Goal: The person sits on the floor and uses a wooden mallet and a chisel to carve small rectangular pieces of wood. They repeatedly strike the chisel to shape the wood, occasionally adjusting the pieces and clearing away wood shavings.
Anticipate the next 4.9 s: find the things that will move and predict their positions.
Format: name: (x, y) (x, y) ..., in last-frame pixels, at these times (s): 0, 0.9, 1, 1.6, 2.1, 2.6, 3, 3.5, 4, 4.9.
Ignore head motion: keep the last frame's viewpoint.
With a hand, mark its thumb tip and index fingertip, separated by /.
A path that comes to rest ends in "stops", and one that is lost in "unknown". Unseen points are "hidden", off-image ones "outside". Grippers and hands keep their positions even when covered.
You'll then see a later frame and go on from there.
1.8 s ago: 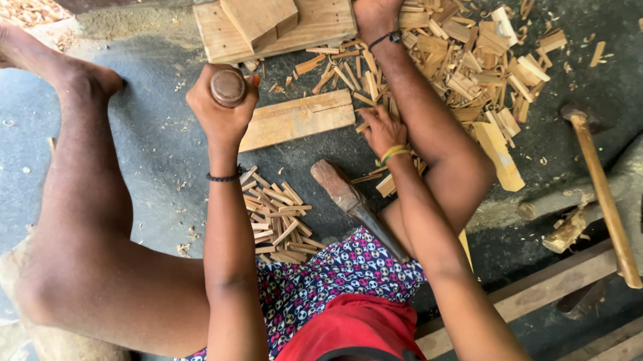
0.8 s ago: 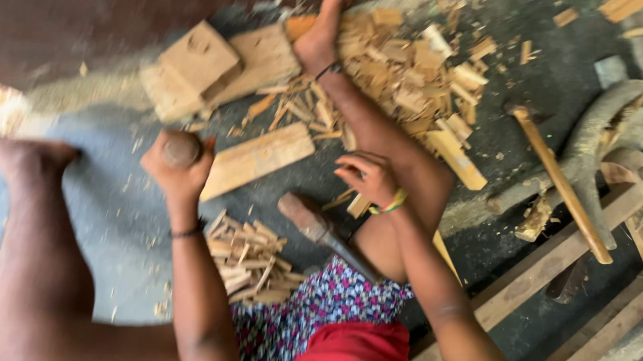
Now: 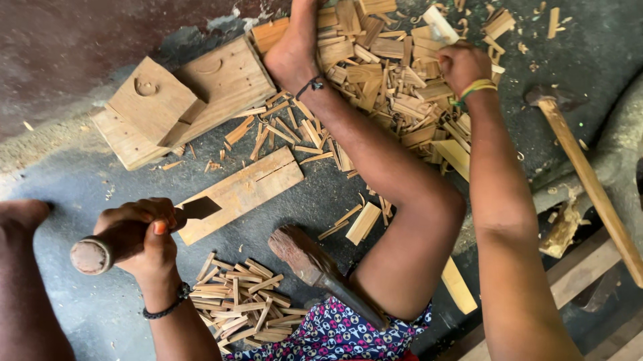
chisel with round wooden handle: (136, 235) (151, 285) (150, 315) outside outside (215, 280) (237, 269) (232, 240) (249, 220) (248, 213)
wooden mallet: (320, 273) (320, 273) (320, 273) (320, 273) (320, 273) (320, 273) (320, 273) (320, 273) (317, 299) (321, 276)
small brown rectangular wood piece: hidden (437, 82) (430, 99) (340, 163) (305, 156) (280, 151) (283, 156) (293, 179) hidden hidden
left hand: (161, 220)/(145, 219) (199, 262)/(174, 257) (209, 284)/(181, 280) outside (219, 359)/outside (252, 262)/(224, 264) (270, 257)/(238, 251) (268, 235)/(244, 226) (276, 217)/(253, 206) (279, 217)/(256, 210)
right hand: (445, 60)/(439, 57) (427, 98)/(434, 72) (428, 113)/(433, 88) (350, 171)/(345, 163) (278, 162)/(273, 156) (261, 176)/(262, 172) (257, 179)/(258, 174) (301, 205)/(309, 182) (322, 335)/(329, 264) (321, 299)/(339, 273)

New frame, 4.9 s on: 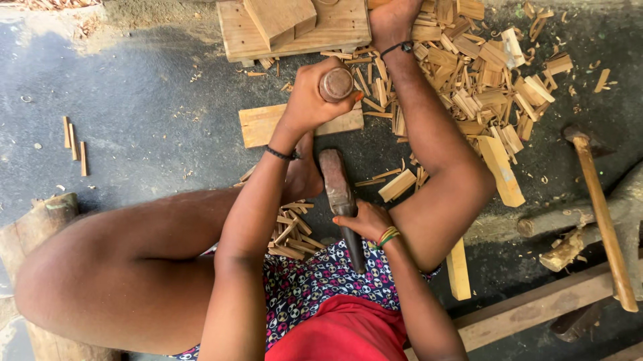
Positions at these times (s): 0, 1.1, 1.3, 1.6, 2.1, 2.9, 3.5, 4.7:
chisel with round wooden handle: (337, 85) (338, 78) (333, 80) (338, 83) (342, 90) (336, 50) (359, 78) (361, 84)
wooden mallet: (342, 202) (541, 181) (485, 157) (491, 145) (469, 138) (483, 129) (538, 128) (450, 62)
left hand: (360, 96)/(343, 85) (357, 94)/(344, 84) (355, 94)/(343, 86) (358, 97)/(345, 87) (358, 103)/(348, 90) (358, 68)/(357, 57) (369, 95)/(365, 78) (367, 103)/(368, 80)
right hand: (335, 220)/(354, 210) (466, 185)/(493, 169) (427, 185)/(471, 165) (428, 174)/(466, 154) (419, 166)/(446, 152) (427, 158)/(471, 138) (481, 134)/(554, 122) (451, 116)/(498, 61)

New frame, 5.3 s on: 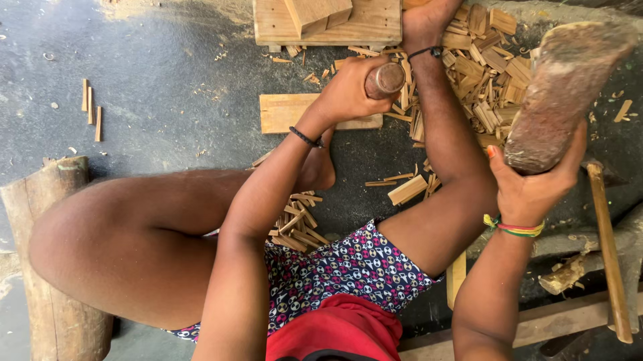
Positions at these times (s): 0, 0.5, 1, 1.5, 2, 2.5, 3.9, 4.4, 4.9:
chisel with round wooden handle: (383, 81) (393, 89) (371, 77) (382, 75) (369, 95) (344, 72) (322, 82) (341, 82) (332, 69)
wooden mallet: (558, 105) (561, 111) (591, 134) (588, 133) (470, 88) (405, 152) (418, 127) stops
left hand: (395, 98)/(393, 78) (396, 106)/(395, 87) (385, 100)/(381, 81) (390, 97)/(391, 73) (379, 112)/(380, 92) (368, 91)/(360, 83) (359, 85)/(349, 76) (363, 91)/(352, 74) (362, 77)/(350, 69)
right hand: (491, 149)/(572, 119) (492, 157)/(573, 131) (520, 145)/(626, 123) (576, 104)/(591, 95) (454, 133)/(504, 89) (394, 173)/(409, 147) (334, 98)/(337, 95) (335, 96)/(338, 97) (403, 107)/(414, 92)

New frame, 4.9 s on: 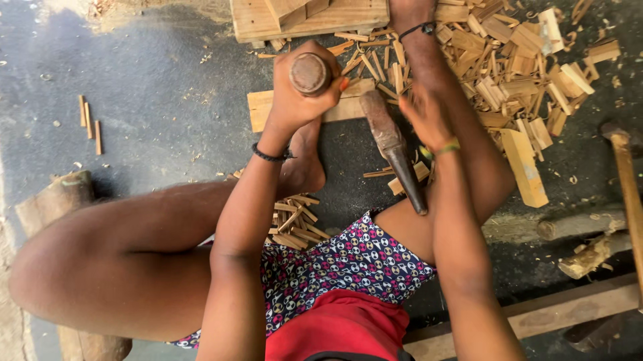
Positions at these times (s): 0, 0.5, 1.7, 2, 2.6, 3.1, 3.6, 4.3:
chisel with round wooden handle: (310, 75) (325, 69) (349, 67) (367, 66) (365, 63) (370, 66) (353, 72) (341, 61)
wooden mallet: (390, 142) (372, 151) (539, 182) (442, 162) (511, 180) (427, 115) (389, 135) (436, 113)
left hand: (344, 81)/(329, 74) (351, 75)/(335, 68) (371, 82)/(356, 69) (384, 84)/(375, 63) (378, 83)/(370, 54) (379, 87)/(373, 64) (369, 90)/(371, 65) (362, 79)/(356, 59)
right hand: (401, 100)/(412, 83) (388, 153)/(387, 148) (458, 182)/(478, 169) (426, 189)/(439, 182) (465, 171)/(504, 148) (482, 141)/(511, 130) (434, 158)/(461, 140) (435, 138)/(467, 123)

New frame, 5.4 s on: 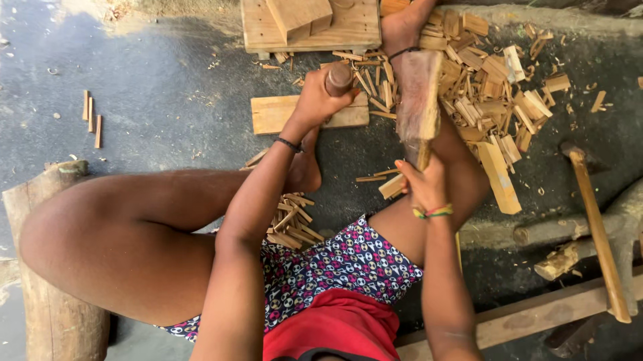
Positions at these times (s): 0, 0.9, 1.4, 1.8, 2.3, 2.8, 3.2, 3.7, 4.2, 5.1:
chisel with round wooden handle: (339, 80) (340, 69) (194, 46) (196, 45) (215, 50) (220, 48) (216, 47) (217, 48) (202, 46) (244, 61)
wooden mallet: (419, 105) (388, 128) (372, 126) stops
thin split wood stick: hidden (331, 117) (331, 117) (331, 117) (328, 119) (328, 120) (315, 129) (294, 157) stops
left hand: (357, 94)/(349, 81) (370, 75)/(356, 68) (212, 24)/(199, 29) (217, 25)/(205, 27) (243, 38)/(232, 41) (247, 38)/(236, 41) (243, 38)/(233, 41) (247, 42)/(235, 41) (232, 34)/(222, 39) (273, 59)/(261, 57)
right hand: (399, 164)/(407, 162) (380, 166)/(398, 157) (351, 141)/(361, 106) (344, 135)/(340, 114) (339, 126)/(335, 114) (339, 124)/(336, 112) (322, 134)/(323, 133) (325, 106)/(328, 97) (318, 133)/(324, 128) (358, 138)/(362, 134)

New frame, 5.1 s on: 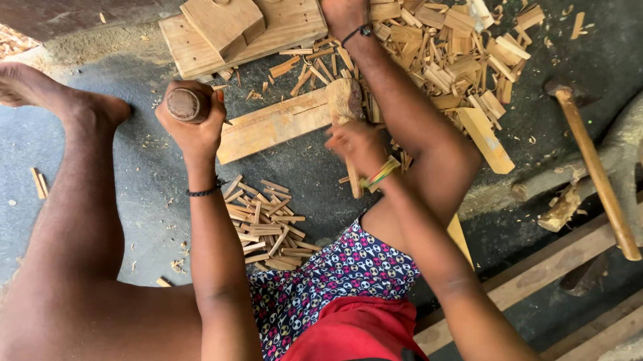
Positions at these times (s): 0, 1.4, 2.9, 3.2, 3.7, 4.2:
chisel with round wooden handle: (188, 105) (238, 101) (320, 159) (296, 137) (298, 110) (292, 107)
pale flat rectangular wood piece: hidden (381, 89) (357, 116) hidden hidden hidden
left hand: (220, 94)/(206, 95) (261, 99)/(246, 95) (351, 163)/(335, 141) (334, 137)/(310, 115) (320, 117)/(301, 88) (317, 111)/(297, 88)
right hand: (332, 144)/(335, 138) (389, 103)/(386, 96) (356, 123)/(356, 119) (297, 106)/(298, 96) (298, 116)/(301, 113) (298, 119)/(301, 111)

